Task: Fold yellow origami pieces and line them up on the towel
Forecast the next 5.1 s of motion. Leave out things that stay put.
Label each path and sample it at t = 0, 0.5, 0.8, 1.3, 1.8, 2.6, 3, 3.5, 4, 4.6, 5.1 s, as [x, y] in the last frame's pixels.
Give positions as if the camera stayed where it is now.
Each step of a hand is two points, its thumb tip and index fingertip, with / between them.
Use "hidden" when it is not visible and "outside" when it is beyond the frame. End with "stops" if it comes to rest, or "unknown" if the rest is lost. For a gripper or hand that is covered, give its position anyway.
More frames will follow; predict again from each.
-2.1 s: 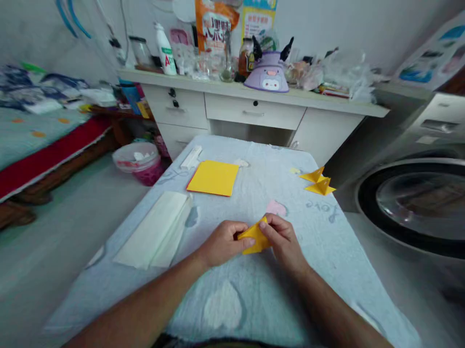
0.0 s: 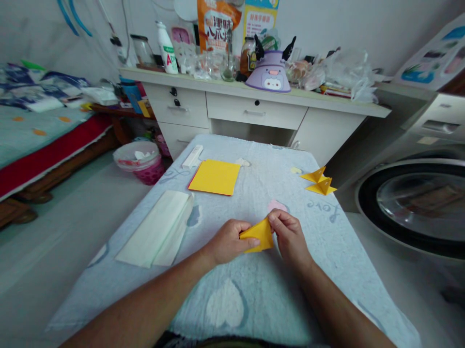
partly folded yellow origami paper: [258, 236] [251, 214] [251, 214] [253, 215] [252, 218] [254, 219] [247, 208] stops
left hand: [260, 242]/[252, 246] [250, 225]/[241, 202] [249, 225]/[245, 208] [246, 225]/[245, 215] [244, 226]/[246, 215] [245, 228]/[254, 222] [244, 219]/[245, 216] [246, 218]/[246, 212] [245, 218]/[244, 211] [242, 219]/[245, 215] [245, 223]/[248, 222]
right hand: [270, 216]/[271, 227] [267, 222]/[268, 211] [266, 225]/[263, 219] [265, 226]/[265, 215] [264, 228]/[262, 222] [263, 229]/[260, 228] [270, 222]/[269, 215] [265, 225]/[260, 212] [264, 227]/[260, 210] [264, 229]/[261, 209] [262, 232]/[258, 210]

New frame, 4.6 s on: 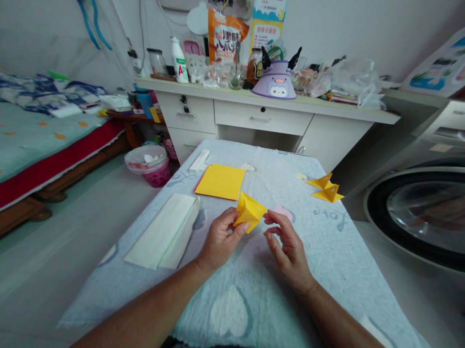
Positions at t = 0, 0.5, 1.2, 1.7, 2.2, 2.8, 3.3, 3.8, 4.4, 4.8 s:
partly folded yellow origami paper: [250, 212] [252, 214] [251, 220] [252, 228] [253, 225] [253, 226] [251, 221] stops
left hand: [248, 224]/[250, 221] [251, 229]/[253, 228] [247, 233]/[255, 225] [247, 236]/[257, 230] [247, 235]/[255, 229] [249, 235]/[255, 235] [252, 234]/[253, 233] [253, 237]/[256, 236] [255, 235]/[253, 234] [256, 234]/[245, 205]
right hand: [269, 235]/[267, 215] [267, 238]/[264, 216] [267, 241]/[259, 223] [267, 241]/[259, 223] [265, 244]/[258, 228] [266, 242]/[263, 231] [267, 238]/[265, 228] [267, 237]/[263, 236] [262, 237]/[262, 239] [261, 238]/[261, 243]

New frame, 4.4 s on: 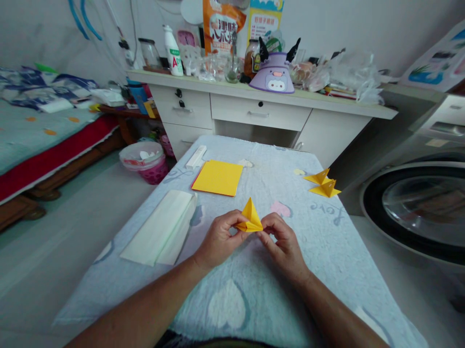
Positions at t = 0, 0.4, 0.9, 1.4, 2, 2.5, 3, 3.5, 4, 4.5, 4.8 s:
partly folded yellow origami paper: [250, 217] [249, 218] [251, 224] [252, 228] [254, 236] [256, 243] [257, 247] [258, 250] [253, 253] [252, 247] [254, 243]
left hand: [252, 230]/[251, 230] [253, 230]/[242, 201] [258, 237]/[257, 235] [261, 239]/[258, 240] [261, 246]/[263, 241] [262, 239]/[262, 243] [264, 243]/[268, 248] [264, 245]/[262, 252] [265, 246]/[251, 253] [262, 240]/[247, 247] [260, 242]/[249, 248]

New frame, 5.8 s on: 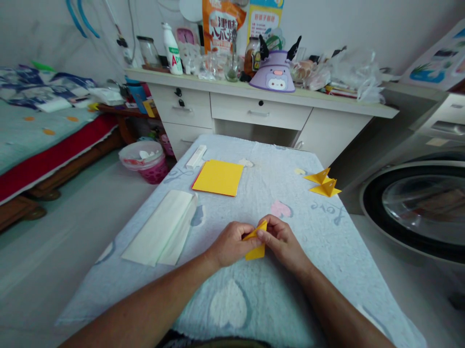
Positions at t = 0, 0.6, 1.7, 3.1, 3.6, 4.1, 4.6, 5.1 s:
partly folded yellow origami paper: [256, 241] [256, 227] [260, 235] [259, 234] [253, 230] [251, 228] [257, 229] [256, 232]
left hand: [263, 239]/[251, 248] [254, 228]/[248, 233] [260, 246]/[253, 248] [258, 226]/[253, 228] [251, 219]/[247, 228] [249, 216]/[247, 218] [254, 233]/[260, 215] [254, 227]/[259, 220]
right hand: [259, 230]/[260, 232] [254, 235]/[251, 233] [258, 230]/[259, 231] [261, 226]/[263, 235] [263, 222]/[266, 237] [263, 229]/[257, 222] [269, 224]/[262, 221] [268, 230]/[262, 225]

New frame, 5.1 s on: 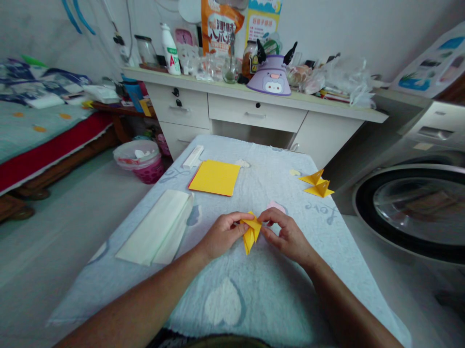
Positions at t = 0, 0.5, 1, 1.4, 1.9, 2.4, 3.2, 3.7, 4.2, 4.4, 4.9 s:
left hand: [249, 226]/[255, 219] [249, 221]/[251, 215] [249, 221]/[249, 212] [246, 221]/[248, 219] [240, 225]/[245, 217] [244, 237]/[245, 234] [237, 232]/[240, 233] [240, 229]/[244, 230] [246, 229]/[251, 223] [255, 237]/[255, 224] [249, 222]/[250, 220]
right hand: [263, 230]/[257, 225] [260, 226]/[258, 228] [259, 222]/[262, 223] [258, 223]/[259, 224] [255, 227]/[253, 228] [258, 236]/[247, 233] [259, 227]/[258, 227] [255, 232]/[255, 231] [257, 226]/[259, 222] [258, 229]/[255, 220] [260, 225]/[262, 217]

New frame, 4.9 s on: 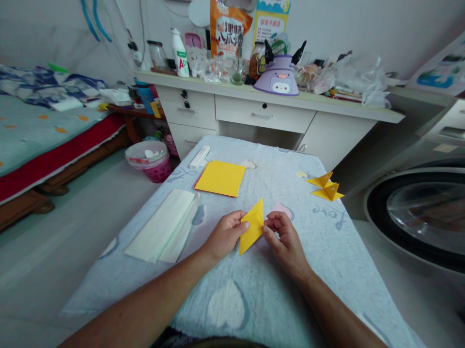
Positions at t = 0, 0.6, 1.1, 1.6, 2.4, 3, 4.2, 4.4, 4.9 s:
left hand: [254, 224]/[256, 222] [251, 224]/[247, 214] [244, 226]/[252, 219] [240, 231]/[252, 228] [247, 223]/[247, 227] [245, 222]/[249, 224] [248, 236]/[247, 236] [253, 232]/[249, 232] [250, 231]/[250, 225]
right hand: [265, 228]/[268, 219] [266, 236]/[261, 229] [266, 234]/[257, 227] [264, 236]/[256, 228] [261, 227]/[258, 229] [262, 226]/[257, 227] [274, 240]/[255, 231] [274, 239]/[258, 233] [261, 217]/[257, 211]

